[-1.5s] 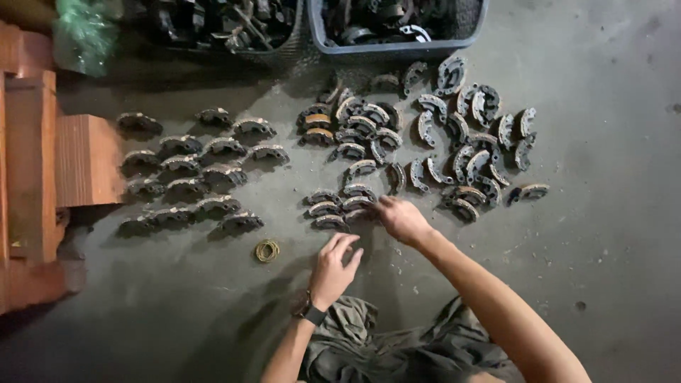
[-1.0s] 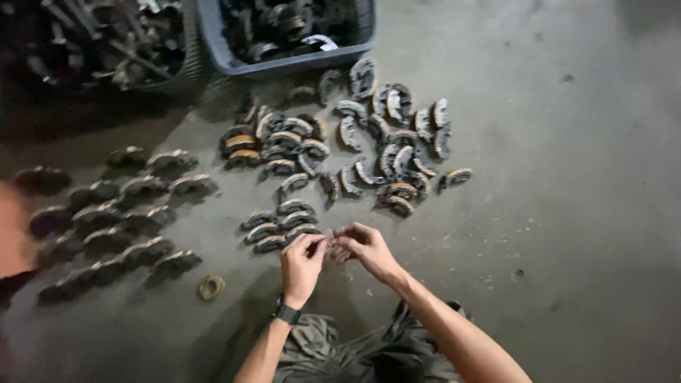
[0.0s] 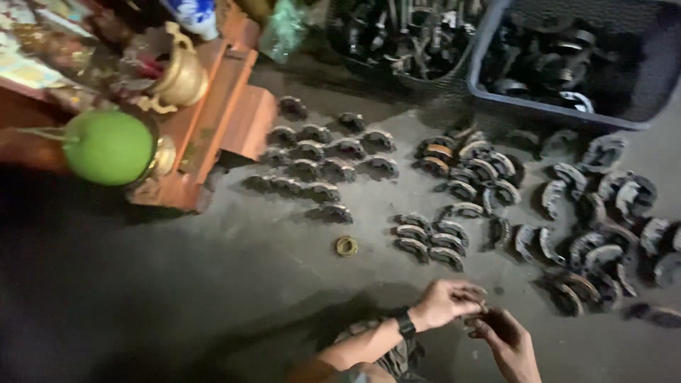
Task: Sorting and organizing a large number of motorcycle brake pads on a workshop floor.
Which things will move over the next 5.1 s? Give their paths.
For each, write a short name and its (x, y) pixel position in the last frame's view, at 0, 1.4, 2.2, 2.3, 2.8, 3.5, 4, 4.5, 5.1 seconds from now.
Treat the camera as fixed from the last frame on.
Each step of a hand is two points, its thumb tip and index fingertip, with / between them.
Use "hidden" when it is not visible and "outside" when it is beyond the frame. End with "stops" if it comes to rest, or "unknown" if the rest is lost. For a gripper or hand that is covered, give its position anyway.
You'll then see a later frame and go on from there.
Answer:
olive-grey cloth: (378, 349) (378, 349) (378, 349) (378, 349) (378, 349) (378, 349) (378, 349) outside outside
thin rubber band: (480, 307) hidden outside stops
grey curved brake shoe: (549, 246) (549, 246) (565, 246) (568, 252) outside outside stops
tan-lined brake shoe: (654, 315) (654, 315) (654, 315) (654, 315) (654, 315) (672, 311) (672, 320) stops
left hand: (475, 305)/(483, 294) (471, 314)/(476, 308) (471, 307)/(478, 307) (472, 307)/(478, 308) (487, 291)/(489, 287) (506, 296)/(504, 291) (507, 294)/(505, 290) (502, 296)/(500, 291) (398, 374)/(395, 366)
right hand: (480, 322)/(477, 313) outside (578, 254)/(573, 239) (590, 261)/(576, 242) outside (666, 306)/(680, 300) (562, 289)/(569, 279) outside outside

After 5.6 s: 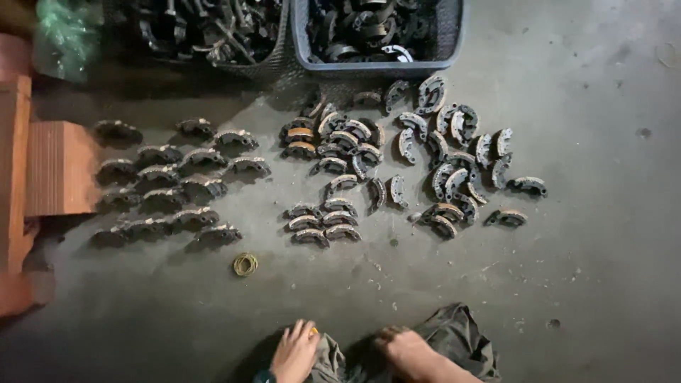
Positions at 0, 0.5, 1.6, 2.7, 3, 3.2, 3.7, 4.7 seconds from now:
olive-grey cloth: (399, 356) (369, 332) (399, 362) stops
silver curved brake shoe: (397, 191) (397, 191) (397, 191) (397, 191) (397, 191) (397, 191) (397, 191) (411, 202)
left hand: (319, 351)/(316, 336) (287, 324)/(277, 309) (333, 269)/(330, 264) (400, 297)/(395, 289) (401, 296)/(395, 289) (407, 286)/(403, 278) (375, 257)/(372, 240) (335, 236)/(322, 207)
right hand: (393, 354)/(381, 338) (384, 345)/(377, 323) (416, 285)/(412, 273) (437, 274)/(437, 263) (452, 241)/(453, 222) (444, 233)/(453, 223) (457, 207)/(462, 200) (427, 181)/(436, 173)

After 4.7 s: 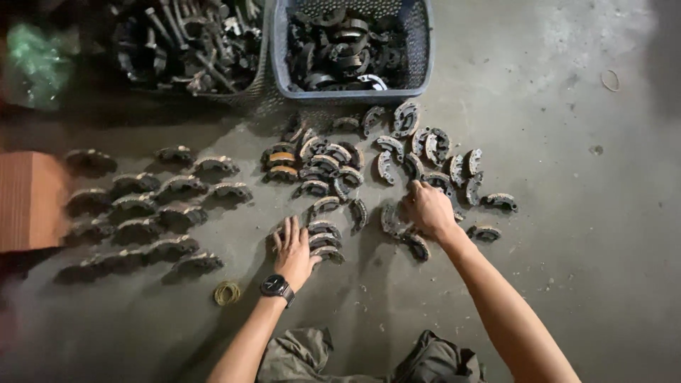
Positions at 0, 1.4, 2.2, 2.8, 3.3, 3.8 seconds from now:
tan-lined brake shoe: (484, 232) (487, 231) (496, 228) (504, 225) stops
worn tan-edged brake shoe: (456, 208) (456, 208) (489, 206) (499, 208) stops
dark grey brake shoe: (473, 189) (473, 189) (473, 189) (473, 189) (496, 188) hidden
right hand: (405, 200)/(413, 192) (494, 241)/(503, 227) (484, 203)/(487, 194) (505, 187)/(506, 183) (489, 190)/(500, 178) (505, 240)/(508, 227)

